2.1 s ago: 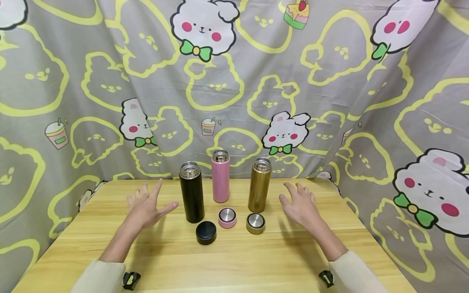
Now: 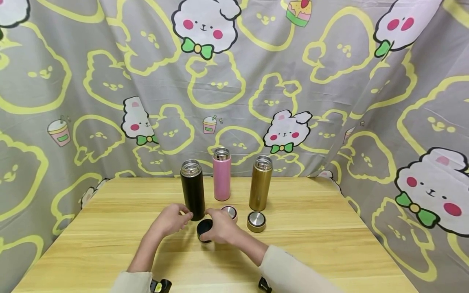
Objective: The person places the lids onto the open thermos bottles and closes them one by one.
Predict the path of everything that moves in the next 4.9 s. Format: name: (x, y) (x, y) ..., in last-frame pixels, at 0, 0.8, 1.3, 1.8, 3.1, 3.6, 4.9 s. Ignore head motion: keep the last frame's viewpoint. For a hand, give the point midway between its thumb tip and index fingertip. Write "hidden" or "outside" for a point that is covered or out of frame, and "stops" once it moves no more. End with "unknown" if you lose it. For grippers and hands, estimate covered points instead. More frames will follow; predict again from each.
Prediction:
black thermos bottle: (193, 192) (193, 192) (193, 192) (193, 192) (197, 197) (204, 211) (209, 218)
black thermos lid: (205, 230) (206, 230) (211, 220) (225, 212) (235, 212) (236, 212) (240, 198)
left hand: (190, 218) (189, 212) (183, 199) (186, 182) (197, 188) (207, 202) (212, 209)
right hand: (202, 227) (203, 234) (208, 224) (222, 214) (232, 216) (233, 216) (237, 199)

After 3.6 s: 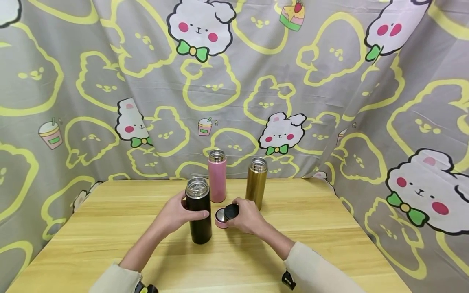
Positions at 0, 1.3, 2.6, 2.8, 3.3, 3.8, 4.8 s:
black thermos bottle: (199, 212) (205, 220) stops
black thermos lid: (232, 213) (236, 199) (235, 191) (233, 181) (215, 173) (202, 179) (201, 188)
right hand: (228, 217) (233, 200) (232, 193) (229, 183) (210, 174) (197, 181) (195, 190)

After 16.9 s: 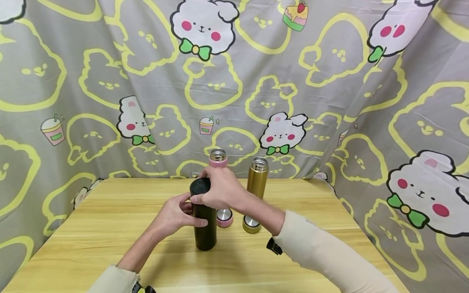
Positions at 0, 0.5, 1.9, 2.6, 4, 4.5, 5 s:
black thermos bottle: (204, 220) (205, 220) (205, 220) (205, 220) (172, 177) (159, 181) (159, 181)
black thermos lid: (202, 188) (201, 188) (202, 188) (203, 189) (167, 149) (154, 154) (154, 155)
left hand: (205, 210) (205, 212) (205, 211) (205, 211) (170, 170) (158, 174) (157, 175)
right hand: (195, 191) (197, 190) (197, 192) (196, 192) (234, 189) (237, 196) (239, 199)

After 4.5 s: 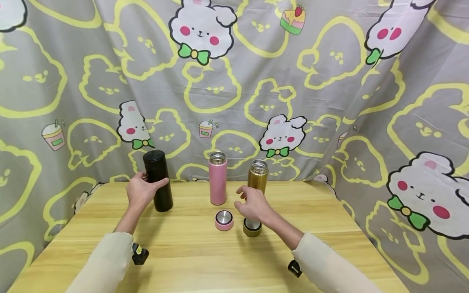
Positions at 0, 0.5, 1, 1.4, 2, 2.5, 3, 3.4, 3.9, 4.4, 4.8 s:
pink lid with steel top: (224, 220) (224, 220) (224, 220) (224, 220) (224, 220) (224, 220) (222, 219) (222, 215) (236, 206) (243, 210) (243, 210)
left hand: (158, 178) (157, 179) (155, 178) (157, 202) (176, 213) (187, 213) (196, 217) (197, 217) (202, 215) (211, 203) (211, 177)
right hand: (237, 199) (239, 202) (237, 205) (233, 206) (226, 209) (217, 212) (217, 221) (218, 215) (232, 206) (240, 211) (239, 212)

